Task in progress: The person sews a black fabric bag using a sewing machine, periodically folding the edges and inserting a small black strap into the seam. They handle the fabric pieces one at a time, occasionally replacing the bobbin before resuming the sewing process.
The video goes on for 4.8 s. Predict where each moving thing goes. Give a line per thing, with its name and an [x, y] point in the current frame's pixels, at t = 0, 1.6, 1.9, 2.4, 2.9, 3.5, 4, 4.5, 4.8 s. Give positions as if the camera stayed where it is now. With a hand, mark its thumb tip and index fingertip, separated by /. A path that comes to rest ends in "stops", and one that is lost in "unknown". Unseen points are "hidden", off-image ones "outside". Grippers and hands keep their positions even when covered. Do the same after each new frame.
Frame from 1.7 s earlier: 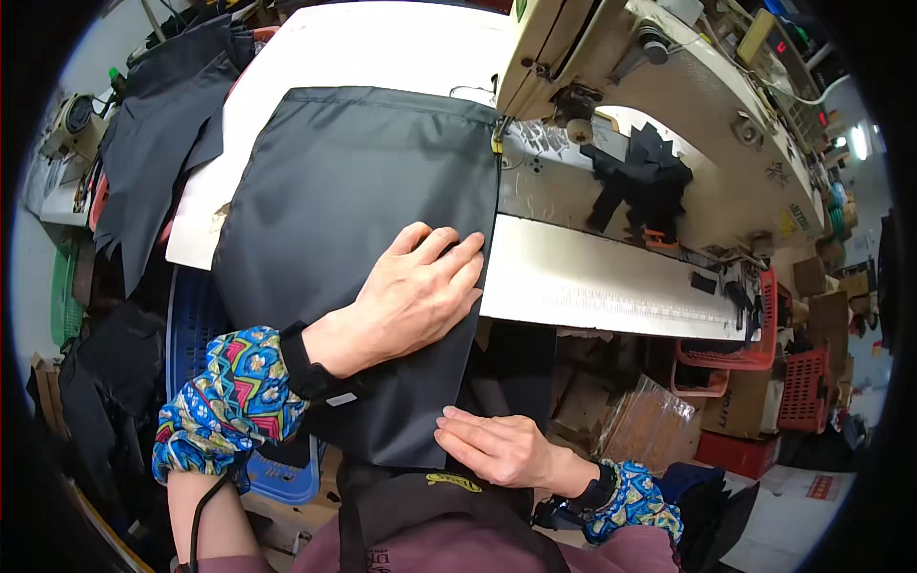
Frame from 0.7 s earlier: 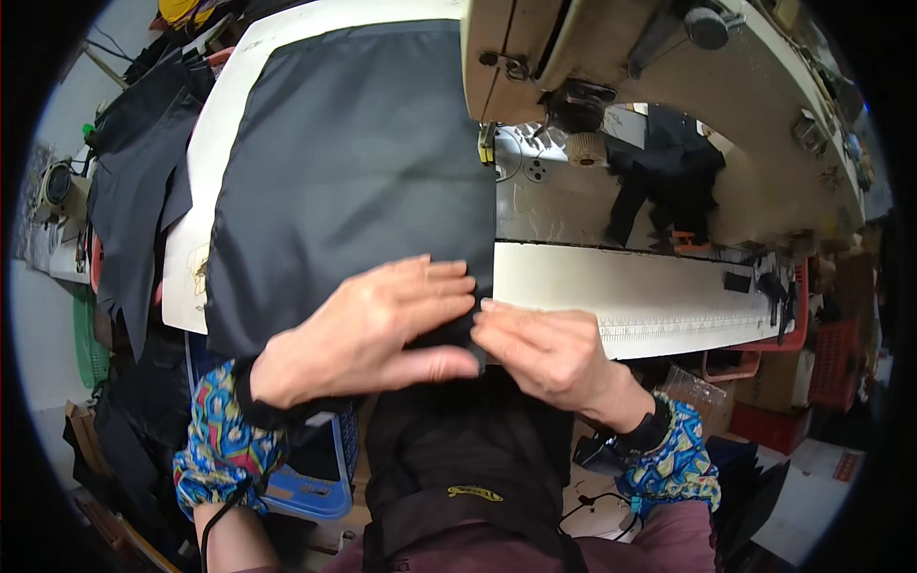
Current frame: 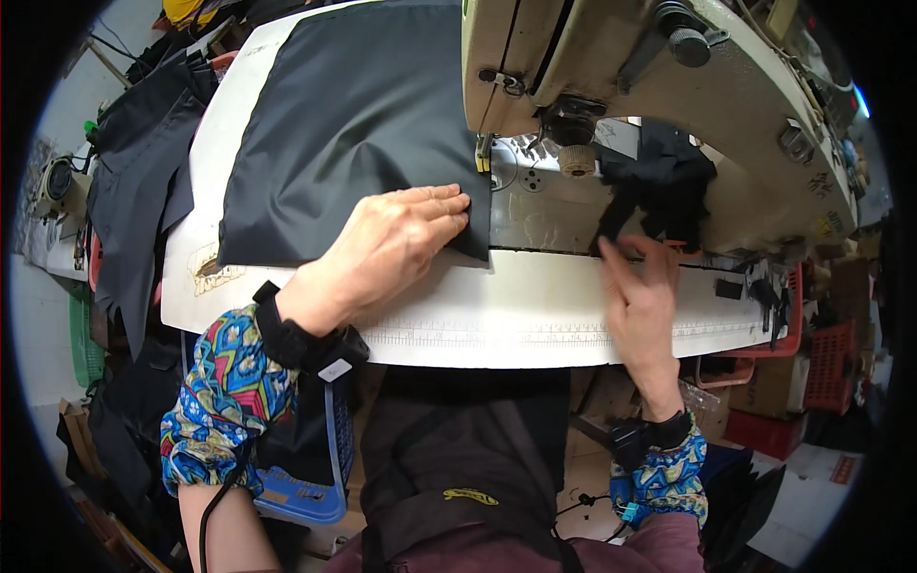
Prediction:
black fabric bag: [358, 136] [355, 134] [355, 134] [362, 131] [359, 129] [372, 131] [362, 102] [355, 84] [344, 74]
small black strap: [613, 222] [452, 379] [433, 325] [434, 300] [455, 252] [479, 197] [486, 189] hidden hidden
left hand: [424, 238]/[457, 214] [438, 388]/[445, 378] [413, 331]/[417, 328] [412, 309]/[416, 304] [436, 218]/[443, 208] [409, 194]/[425, 154] [448, 206]/[471, 187] [457, 175]/[472, 159] [467, 165]/[484, 141]
right hand: [605, 272]/[612, 247] [461, 390]/[471, 381] [492, 234]/[488, 211] [480, 231]/[473, 218] [511, 183]/[503, 178] [528, 243]/[492, 211] [688, 266]/[680, 223] [739, 296]/[748, 265] [732, 303]/[739, 275]

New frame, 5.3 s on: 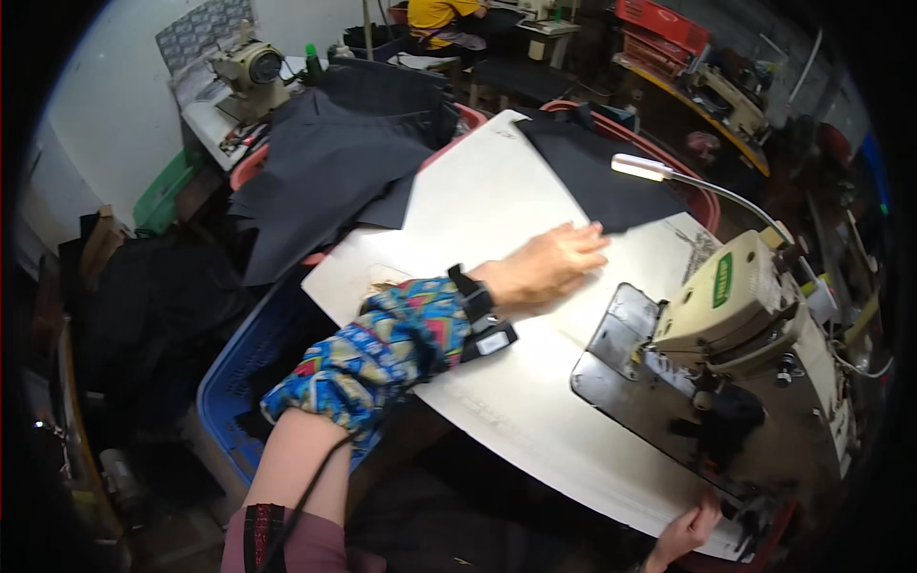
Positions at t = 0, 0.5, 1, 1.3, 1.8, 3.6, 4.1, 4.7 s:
black hemmed fabric panel: [337, 172] [329, 188] [468, 389] [413, 378] [447, 360] [446, 343] stops
black hemmed fabric panel: hidden hidden [319, 182] [319, 182] [319, 182] [328, 162] [281, 185] [384, 215]
left hand: [584, 278]/[598, 264] [399, 268]/[402, 256] [445, 455]/[458, 430] [462, 398]/[483, 352] [481, 350]/[502, 309] [281, 175]/[277, 171] [195, 114]/[221, 123] [218, 282]/[215, 246]
right hand: [701, 509]/[708, 492] [702, 505]/[707, 492] [561, 426]/[612, 387] [477, 468]/[511, 413] [517, 492]/[530, 491] [499, 460]/[508, 430] stops

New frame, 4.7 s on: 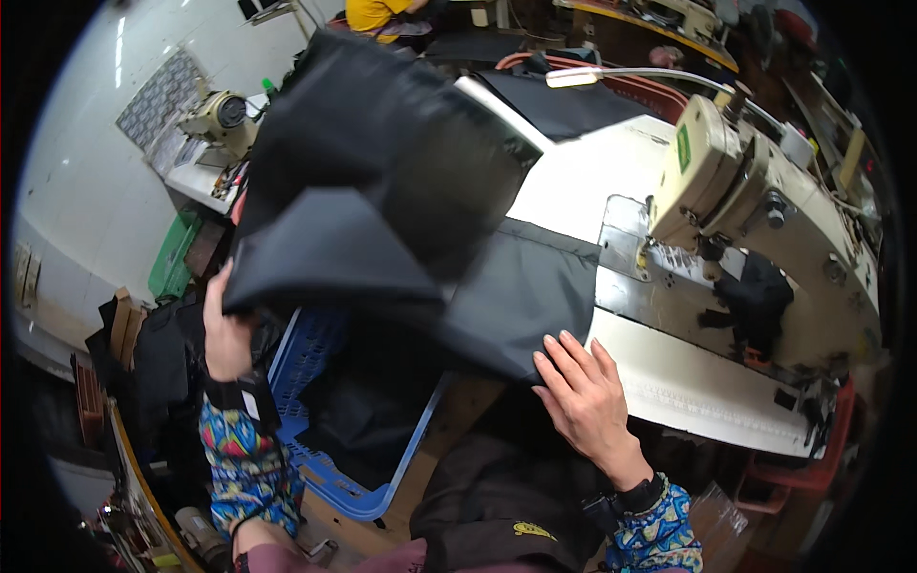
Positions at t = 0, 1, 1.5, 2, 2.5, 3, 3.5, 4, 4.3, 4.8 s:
black hemmed fabric panel: [523, 301] [587, 314] [601, 346] hidden hidden hidden hidden hidden hidden hidden
black hemmed fabric panel: [380, 186] [475, 305] [505, 326] [520, 315] [516, 308] [522, 296] [524, 291] [516, 290] [524, 300] [507, 359]
left hand: [248, 291]/[238, 261] [560, 259]/[557, 227] [588, 309]/[594, 301] [600, 312]/[601, 302] [603, 296]/[600, 285] [624, 250]/[616, 245] [600, 318]/[626, 294] [595, 306]/[620, 288] [540, 408]/[570, 380] [486, 508]/[512, 500]
right hand: [543, 388]/[543, 356] [542, 400]/[549, 379] [547, 442]/[549, 422] [608, 392]/[609, 357] [624, 368]/[616, 341] [655, 321]/[633, 286] [808, 393]/[821, 363] [748, 423]/[754, 396] [552, 432]/[545, 427] [517, 492]/[508, 488]

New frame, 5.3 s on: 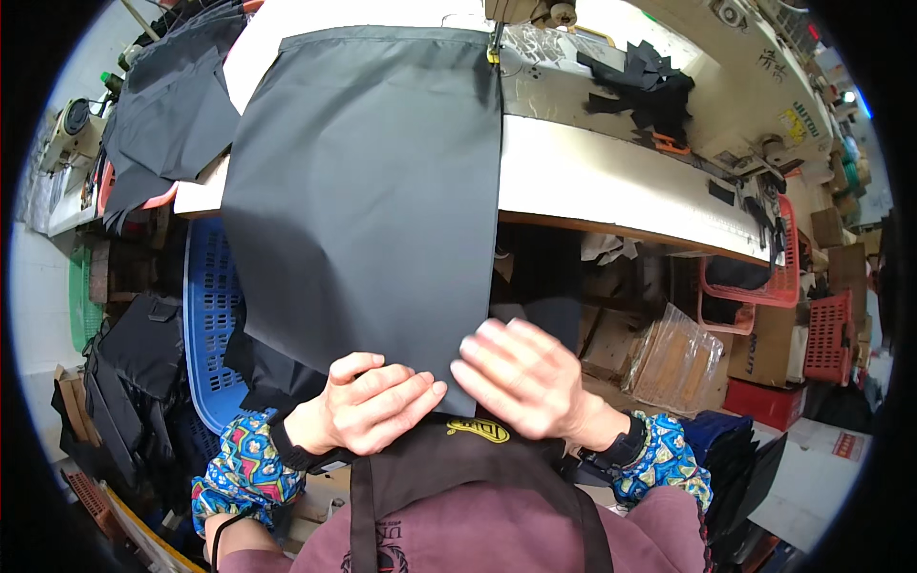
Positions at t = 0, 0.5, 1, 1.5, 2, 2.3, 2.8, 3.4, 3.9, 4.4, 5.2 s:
black hemmed fabric panel: [372, 208] [366, 168] [371, 122] [379, 83] [382, 53] [386, 55] [386, 55] [386, 55] [388, 35] [385, 34] [385, 25]
small black strap: [606, 103] [606, 103] [606, 103] [606, 103] [593, 115] [501, 194] [479, 250] [494, 205] [480, 128] [491, 92] [495, 85]
left hand: [411, 402]/[436, 384] [468, 236]/[476, 193] [477, 168]/[483, 132] [439, 208]/[465, 177] [440, 123]/[468, 109] [447, 178]/[450, 169] [467, 244]/[476, 244] [469, 232]/[484, 233] [456, 144]/[456, 133] [463, 117]/[477, 100] [463, 107]/[479, 93]
right hand: [487, 375]/[472, 357] [474, 375]/[463, 359] [494, 285]/[486, 268] [505, 199]/[497, 176] [593, 154]/[599, 127] [514, 250]/[506, 216] [499, 289]/[481, 263] [498, 238]/[507, 236] [508, 106]/[503, 96] [523, 128]/[499, 107] [684, 160]/[675, 124]

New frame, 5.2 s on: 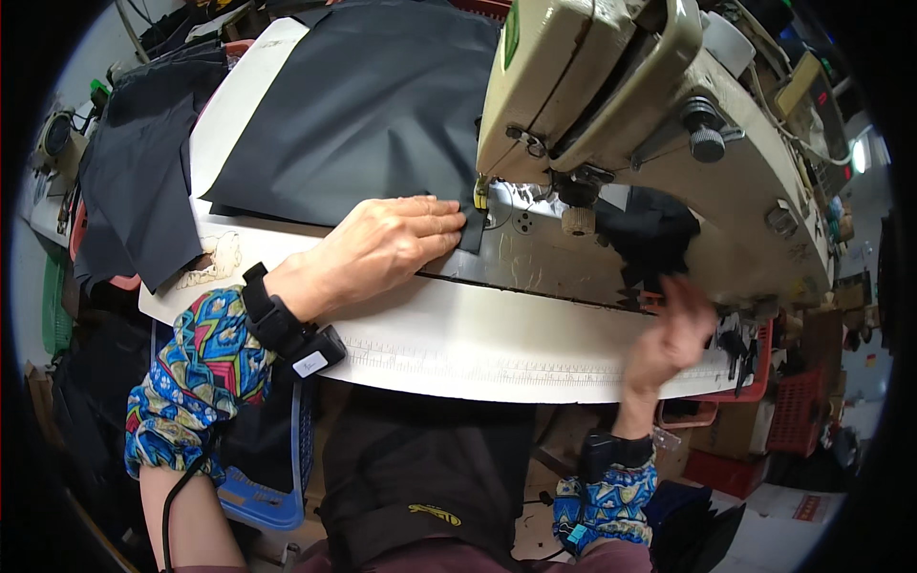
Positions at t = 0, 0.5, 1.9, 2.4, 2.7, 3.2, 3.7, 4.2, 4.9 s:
black hemmed fabric panel: [358, 122] [362, 101] [369, 29] stops
black fabric bag: [140, 179] [140, 179] [267, 298] [277, 274] [298, 263] [309, 280] [311, 285] [332, 274] [330, 265]
left hand: [433, 247]/[453, 231] [438, 208]/[458, 193] [169, 410]/[152, 386] [148, 425]/[138, 409] [301, 315]/[312, 280] [423, 237]/[425, 230] [430, 245]/[429, 231] [460, 191]/[453, 186] [442, 271]/[475, 245]
right hand: [664, 309]/[664, 276] [700, 342]/[709, 312] [352, 347]/[351, 287] [413, 323]/[402, 283] [407, 365]/[389, 334] [460, 361]/[435, 324] [471, 326]/[454, 292] [514, 272]/[478, 229] [702, 341]/[709, 313]

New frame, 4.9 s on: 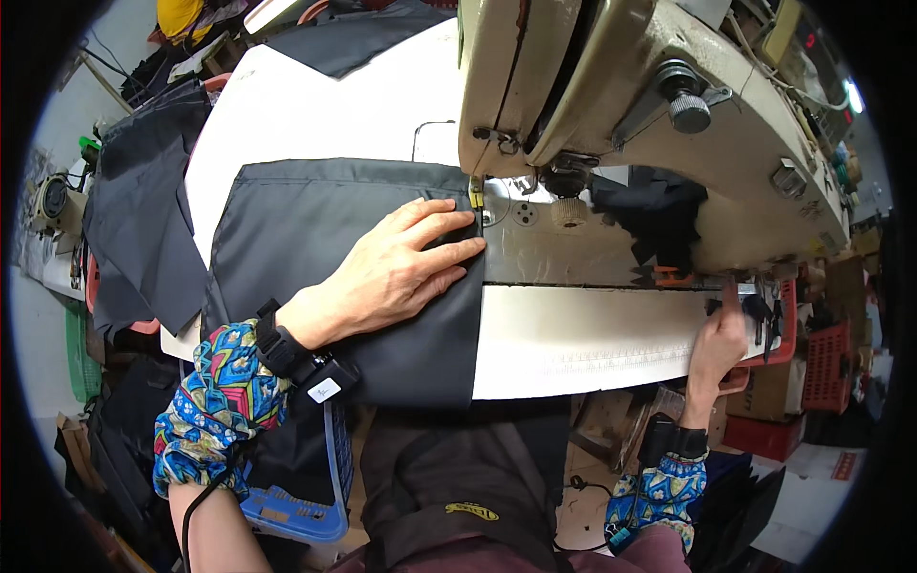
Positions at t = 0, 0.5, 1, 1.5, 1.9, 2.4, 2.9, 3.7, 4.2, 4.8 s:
black fabric bag: [344, 279] [341, 287] [357, 398] [346, 390] [346, 331] [340, 285] [349, 224] [348, 177] [350, 188] [350, 188]
small black strap: hidden hidden hidden hidden hidden hidden hidden [549, 227] [468, 390] [465, 397]
left hand: [453, 273]/[482, 243] [449, 315]/[467, 264] [411, 527]/[430, 521] [445, 494]/[448, 466] [467, 351]/[471, 315] [466, 310]/[472, 272] [423, 373]/[448, 338] [421, 293]/[450, 263] [443, 404]/[456, 396] [447, 410]/[454, 401]
right hand: [726, 312]/[731, 283] [507, 423]/[497, 407] [445, 520]/[443, 523] [472, 521]/[458, 513] [468, 497]/[453, 489] [483, 443]/[467, 433] [490, 360]/[476, 342] [541, 250]/[550, 223] [481, 436]/[466, 428] [476, 411]/[482, 398]

